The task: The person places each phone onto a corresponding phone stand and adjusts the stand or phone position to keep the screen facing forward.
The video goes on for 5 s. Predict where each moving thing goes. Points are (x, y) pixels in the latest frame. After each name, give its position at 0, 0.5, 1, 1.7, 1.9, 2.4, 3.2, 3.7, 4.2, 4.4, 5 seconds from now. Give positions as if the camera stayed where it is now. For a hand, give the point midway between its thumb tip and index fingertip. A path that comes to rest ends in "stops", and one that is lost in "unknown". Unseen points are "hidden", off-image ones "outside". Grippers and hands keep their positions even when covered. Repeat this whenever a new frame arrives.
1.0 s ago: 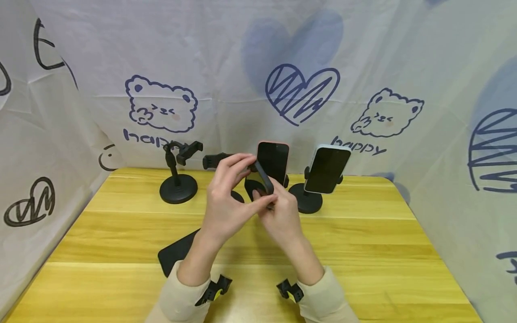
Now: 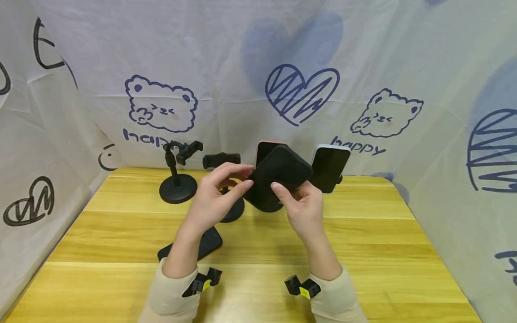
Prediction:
black smartphone: (277, 176) (277, 176) (272, 170) (268, 157) (269, 145) (253, 122) (230, 126) (232, 129) stops
left hand: (251, 177) (250, 180) (248, 175) (226, 160) (208, 156) (209, 159) stops
right hand: (272, 182) (272, 180) (270, 175) (269, 164) (269, 152) (255, 130) (234, 130) stops

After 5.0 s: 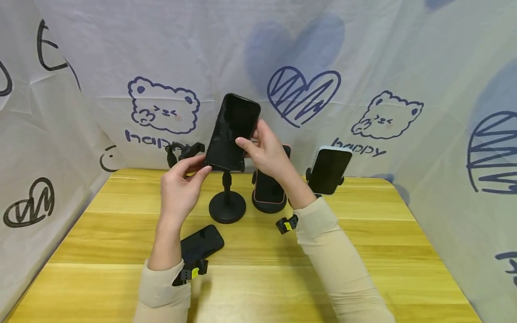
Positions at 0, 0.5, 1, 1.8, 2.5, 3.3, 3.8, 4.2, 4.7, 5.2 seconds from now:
black smartphone: (233, 132) (227, 135) (224, 136) (221, 135) (224, 138) (224, 141) (224, 145) (226, 146) (227, 146) (227, 152)
right hand: (239, 134) (234, 138) (231, 137) (227, 112) (230, 115) (231, 120) (231, 124) (233, 126) (232, 127) (233, 132)

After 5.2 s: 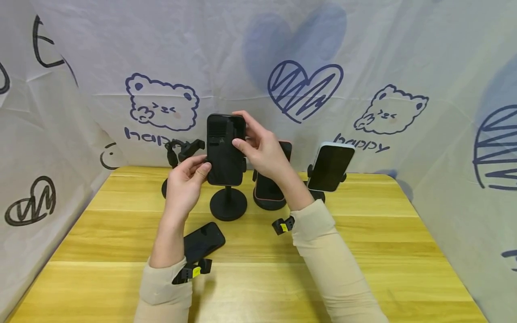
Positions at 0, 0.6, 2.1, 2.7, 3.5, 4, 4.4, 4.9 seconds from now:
black phone stand with round base: (173, 160) (173, 160) (173, 160) (173, 160) (182, 172) (181, 171) (179, 177) (176, 184)
left hand: (210, 160) (211, 160) (209, 159) (167, 149) (171, 153) (173, 156) (168, 165) (170, 168)
right hand: (232, 129) (233, 133) (239, 160) stops

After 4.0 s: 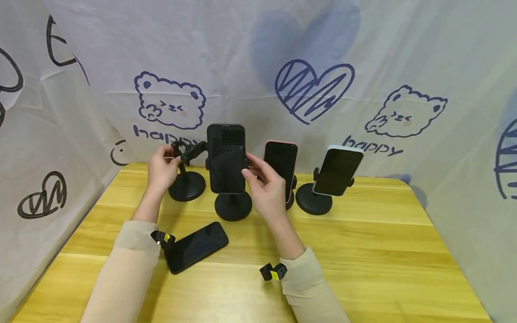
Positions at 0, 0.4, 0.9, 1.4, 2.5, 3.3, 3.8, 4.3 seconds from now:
black phone stand with round base: (185, 171) (183, 177) (179, 184) (176, 184) (163, 187) stops
left hand: (180, 154) (174, 163) (177, 166) (175, 169) (154, 166) (163, 173) (161, 171) (161, 169)
right hand: (244, 162) (244, 162) (244, 162) (240, 162) (188, 183) (186, 184) stops

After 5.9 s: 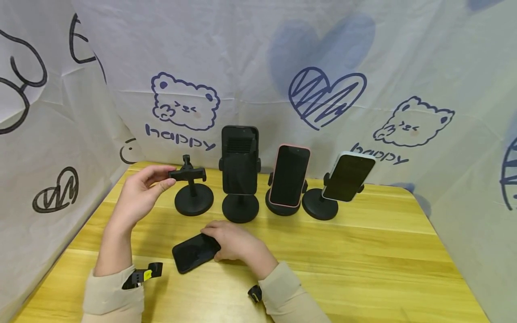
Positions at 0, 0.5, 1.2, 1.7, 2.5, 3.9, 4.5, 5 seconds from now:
black smartphone: (202, 250) (203, 251) (203, 250) (211, 240) (240, 200) (244, 199) (246, 187) (250, 184)
left hand: (178, 173) (179, 173) (180, 173) (177, 169) (185, 163) (238, 199) (234, 192) (233, 189)
right hand: (209, 240) (210, 243) (209, 243) (215, 232) (245, 198) (251, 193) (277, 170) (273, 174)

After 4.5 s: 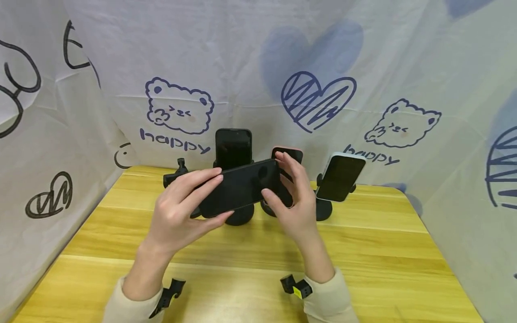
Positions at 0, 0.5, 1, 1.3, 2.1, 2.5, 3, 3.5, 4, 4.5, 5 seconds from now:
black smartphone: (239, 188) (242, 184) (245, 184) (247, 184) (248, 196) (247, 201) (246, 189) (241, 185) (239, 186) (221, 160) (191, 152)
black phone stand with round base: (179, 174) (179, 174) (179, 174) (179, 174) (179, 174) (179, 174) (179, 174) (179, 174) (179, 174) (179, 174) (185, 197)
left hand: (228, 193) (227, 190) (230, 190) (232, 190) (235, 195) (233, 200) (231, 193) (228, 189) (223, 188) (168, 169) (170, 177)
right hand: (270, 171) (267, 176) (262, 181) (265, 178) (264, 187) (261, 189) (255, 187) (247, 191) (242, 188) (226, 167) (201, 155)

